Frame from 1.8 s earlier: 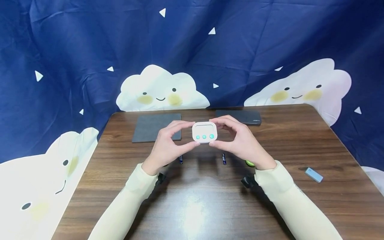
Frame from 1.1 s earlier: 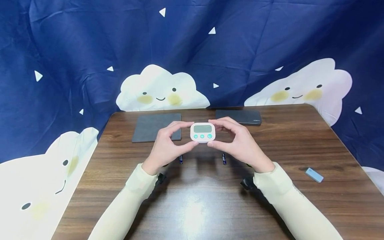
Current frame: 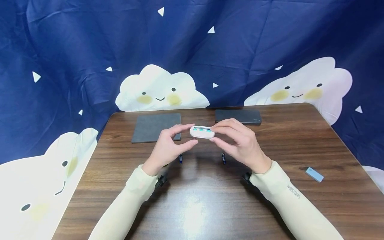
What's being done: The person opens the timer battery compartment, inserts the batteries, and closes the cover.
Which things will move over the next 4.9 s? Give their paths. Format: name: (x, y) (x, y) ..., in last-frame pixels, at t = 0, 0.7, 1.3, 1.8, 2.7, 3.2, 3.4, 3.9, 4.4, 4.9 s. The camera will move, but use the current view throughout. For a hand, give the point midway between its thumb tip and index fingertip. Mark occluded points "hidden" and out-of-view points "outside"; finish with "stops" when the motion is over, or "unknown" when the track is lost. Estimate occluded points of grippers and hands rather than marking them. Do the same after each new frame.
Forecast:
white timer with blue buttons: (202, 132) (206, 135) (202, 131) (202, 131) (202, 140) (200, 129) (200, 130) (200, 131) (199, 134) (202, 137)
white battery cover: hidden (208, 128) (203, 123) (202, 124) (204, 132) (206, 124) (206, 125) (206, 127) (207, 131) (209, 135)

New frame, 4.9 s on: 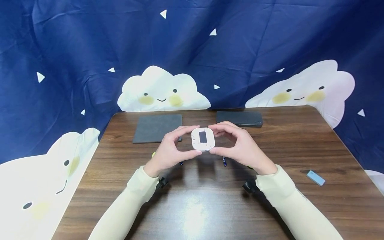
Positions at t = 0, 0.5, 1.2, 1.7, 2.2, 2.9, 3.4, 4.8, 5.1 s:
white battery cover: (210, 137) (211, 138) (213, 142) (215, 143) (222, 143) (228, 179) stops
dark blue battery: (224, 161) (224, 161) (224, 161) (224, 161) (224, 161) (224, 161) (224, 161) (224, 161) (221, 147)
right hand: (214, 140) (215, 136) (216, 139) (218, 139) (226, 142) (232, 176) (232, 178) (229, 161) (226, 146)

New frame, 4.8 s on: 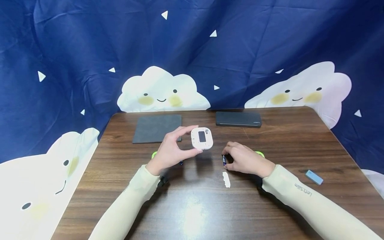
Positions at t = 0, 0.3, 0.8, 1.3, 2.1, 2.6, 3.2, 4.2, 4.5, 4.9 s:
dark blue battery: (224, 160) (221, 147) (209, 134) (208, 136) (206, 135) stops
right hand: (229, 160) (226, 146) (213, 135) (212, 138) (210, 136) (210, 135) (209, 134) (218, 143) (225, 166) (229, 180)

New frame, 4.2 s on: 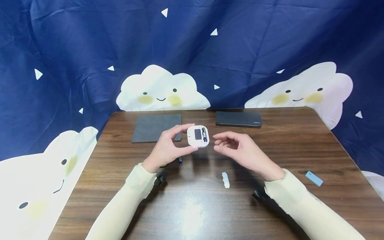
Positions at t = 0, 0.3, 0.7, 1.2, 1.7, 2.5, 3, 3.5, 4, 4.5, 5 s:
white battery cover: (226, 180) (226, 180) (226, 180) (225, 180) (224, 179) (217, 134) (208, 135) (207, 135) (205, 133) (211, 137) (213, 135)
right hand: (218, 144) (225, 166) (229, 181) (230, 182) (229, 181) (220, 134) (210, 133) (209, 133) (208, 131) (209, 126) (213, 125)

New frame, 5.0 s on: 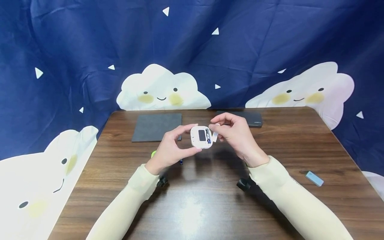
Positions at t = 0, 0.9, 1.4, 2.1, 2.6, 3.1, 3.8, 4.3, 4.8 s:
right hand: (214, 125) (213, 131) (212, 133) (213, 135) (213, 136) (211, 138) (208, 143) (216, 133) (219, 135)

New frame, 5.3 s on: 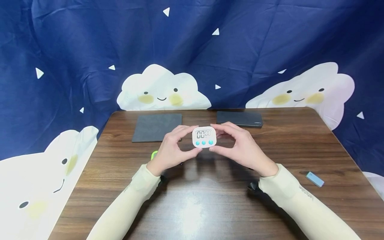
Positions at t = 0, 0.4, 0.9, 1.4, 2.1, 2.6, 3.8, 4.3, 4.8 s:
white timer with blue buttons: (204, 137) (207, 139) (213, 144) (213, 156) (213, 158) (209, 158) stops
lime green timer: (154, 155) (154, 155) (154, 155) (154, 155) (154, 155) (154, 155) (155, 156) (151, 142) (150, 133)
left hand: (204, 139) (206, 140) (213, 148) (210, 164) (209, 163) (169, 142) (159, 158) (156, 147) (156, 139)
right hand: (215, 138) (216, 140) (222, 147) (221, 160) (221, 161) (195, 149) (169, 159) (166, 147) (168, 139)

